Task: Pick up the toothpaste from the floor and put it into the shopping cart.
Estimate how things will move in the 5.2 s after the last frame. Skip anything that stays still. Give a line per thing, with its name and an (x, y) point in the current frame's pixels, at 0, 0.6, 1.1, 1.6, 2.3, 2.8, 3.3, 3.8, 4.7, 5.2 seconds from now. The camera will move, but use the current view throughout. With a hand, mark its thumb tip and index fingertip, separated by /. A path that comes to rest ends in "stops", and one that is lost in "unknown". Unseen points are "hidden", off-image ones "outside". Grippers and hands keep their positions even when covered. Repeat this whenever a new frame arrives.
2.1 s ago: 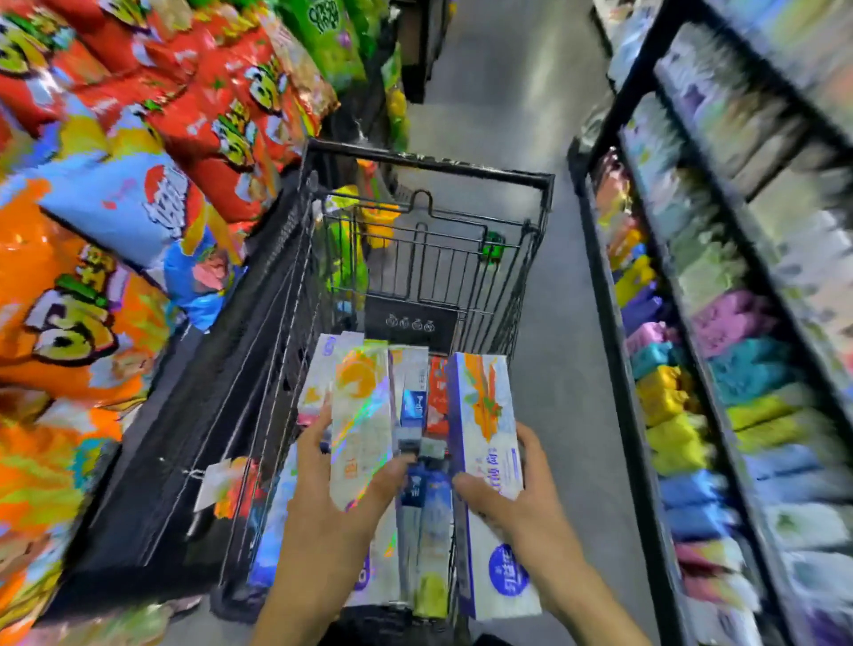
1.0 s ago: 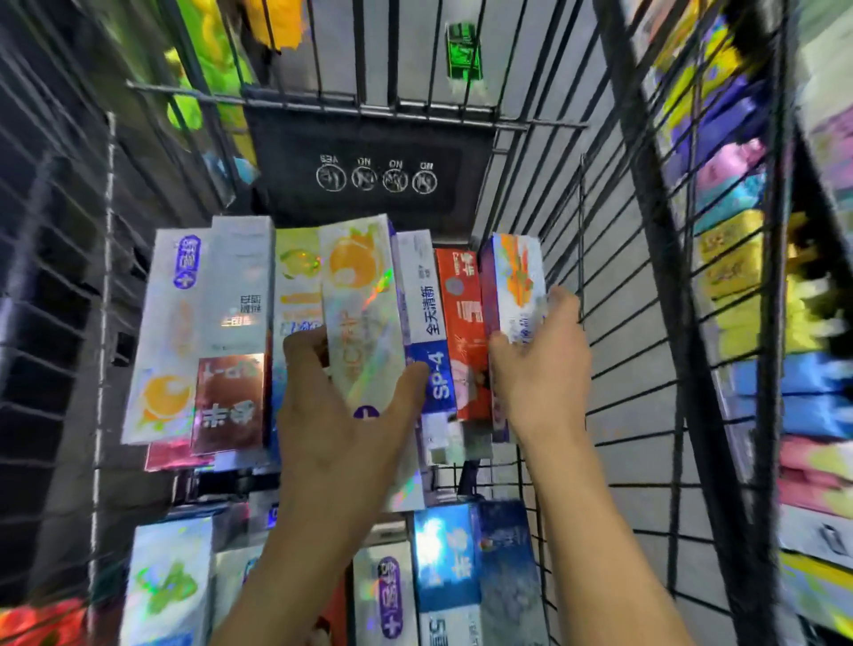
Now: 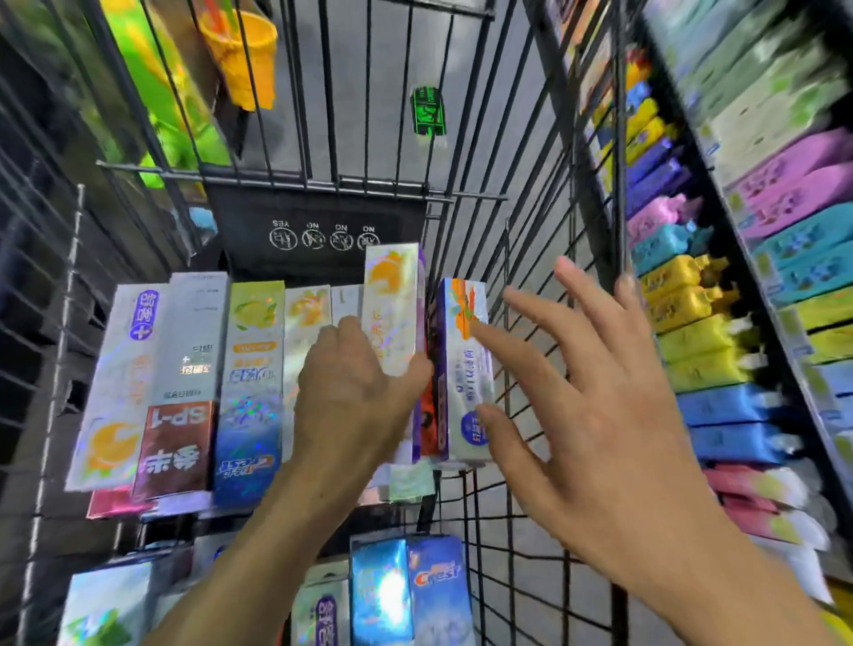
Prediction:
white toothpaste box with orange fruit picture: (395, 340) (428, 332) (410, 376) stops
left hand: (418, 350)/(369, 346) (443, 353)/(408, 339) (440, 360)/(407, 360) (447, 340)/(398, 281) unknown
right hand: (491, 395)/(493, 321) (495, 327)/(536, 262) (486, 337)/(522, 265) (547, 374)/(559, 289) unknown

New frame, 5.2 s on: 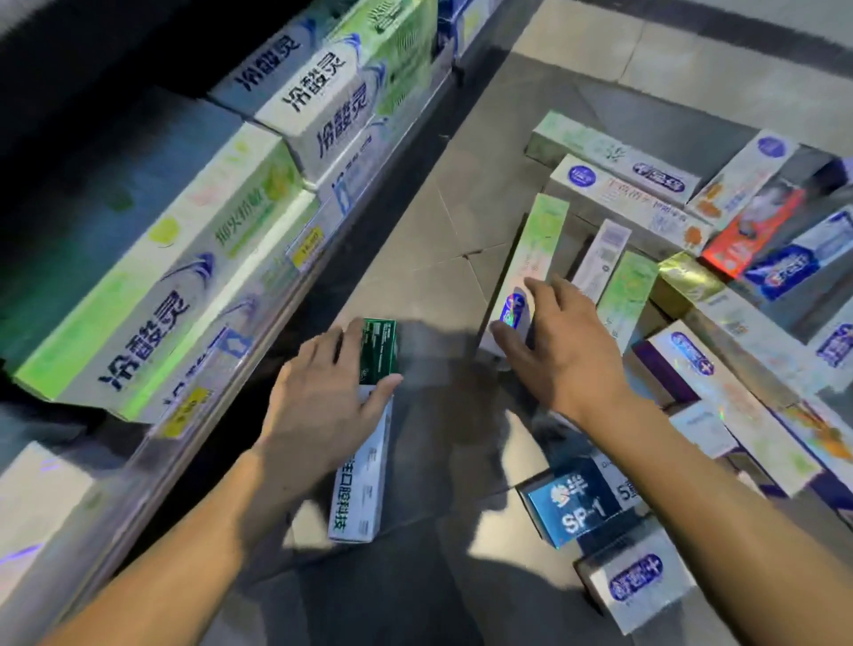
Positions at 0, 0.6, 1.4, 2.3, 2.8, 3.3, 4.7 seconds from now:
green and white SP-2 toothpaste box: (367, 429) (377, 411) hidden hidden hidden hidden hidden
light green tea toothpaste box: (525, 274) (497, 287) hidden hidden hidden hidden hidden
right hand: (498, 324)/(530, 282) (494, 301)/(519, 263) unknown

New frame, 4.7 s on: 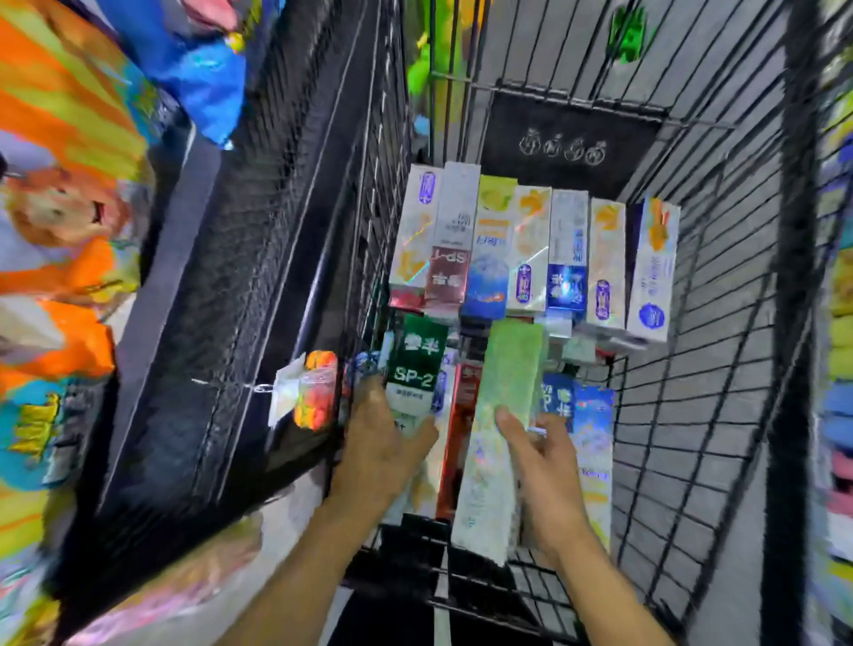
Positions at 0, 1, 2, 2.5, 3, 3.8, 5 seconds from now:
green and white SP-2 toothpaste box: (411, 406) (386, 429) (376, 459) (376, 459) hidden hidden hidden
light green tea toothpaste box: (498, 440) (431, 434) stops
left hand: (436, 415)/(392, 377) (381, 428)/(364, 366) (400, 449)/(384, 381) outside unknown
right hand: (494, 412)/(519, 437) (437, 418)/(458, 390) (532, 476)/(556, 439) unknown

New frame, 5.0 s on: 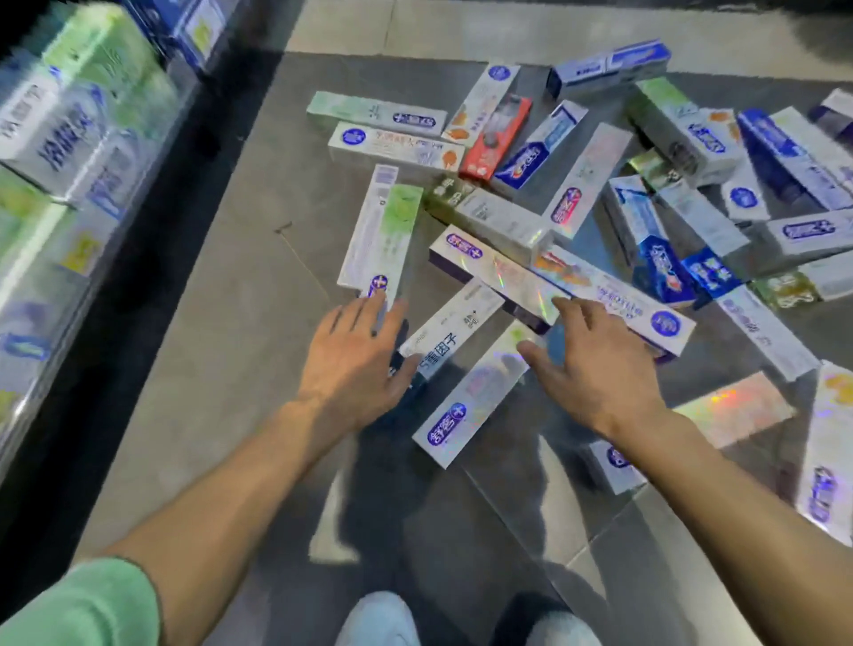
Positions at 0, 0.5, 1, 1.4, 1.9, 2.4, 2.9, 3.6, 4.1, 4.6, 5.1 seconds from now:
blue and white SP-1 toothpaste box: (440, 336) (440, 336) (415, 376) (393, 393) outside hidden hidden hidden hidden hidden hidden
shiny white toothpaste box with purple logo and green dot: (477, 393) (477, 393) (474, 398) (469, 395) (635, 91) hidden hidden hidden hidden hidden hidden
left hand: (412, 360)/(390, 312) (461, 361)/(438, 309) (435, 375)/(398, 368) (429, 385)/(385, 368) outside unknown
right hand: (522, 345)/(558, 306) (482, 391)/(520, 356) (450, 399)/(491, 373) (454, 402)/(488, 388) outside unknown

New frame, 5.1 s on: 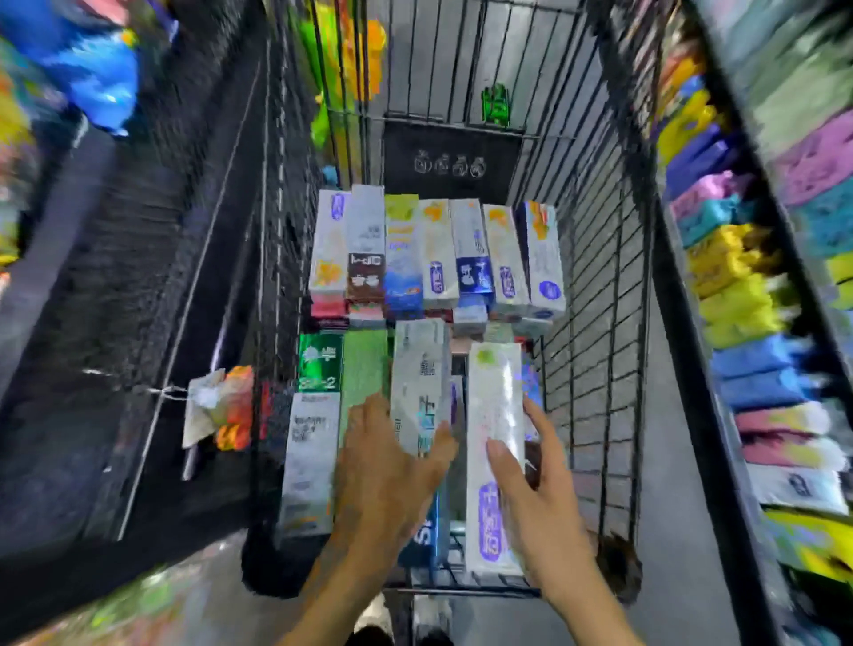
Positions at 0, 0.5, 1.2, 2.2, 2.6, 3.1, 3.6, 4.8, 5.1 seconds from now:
shiny white toothpaste box with purple logo and green dot: (496, 456) (487, 449) (455, 448) (446, 452) (446, 452) hidden hidden hidden hidden
left hand: (448, 419)/(405, 412) (437, 435)/(385, 427) (423, 421)/(392, 383) (502, 414)/(471, 338) outside unknown
right hand: (493, 443)/(516, 397) (483, 437)/(500, 407) (459, 434)/(466, 430) (581, 442)/(583, 398) unknown

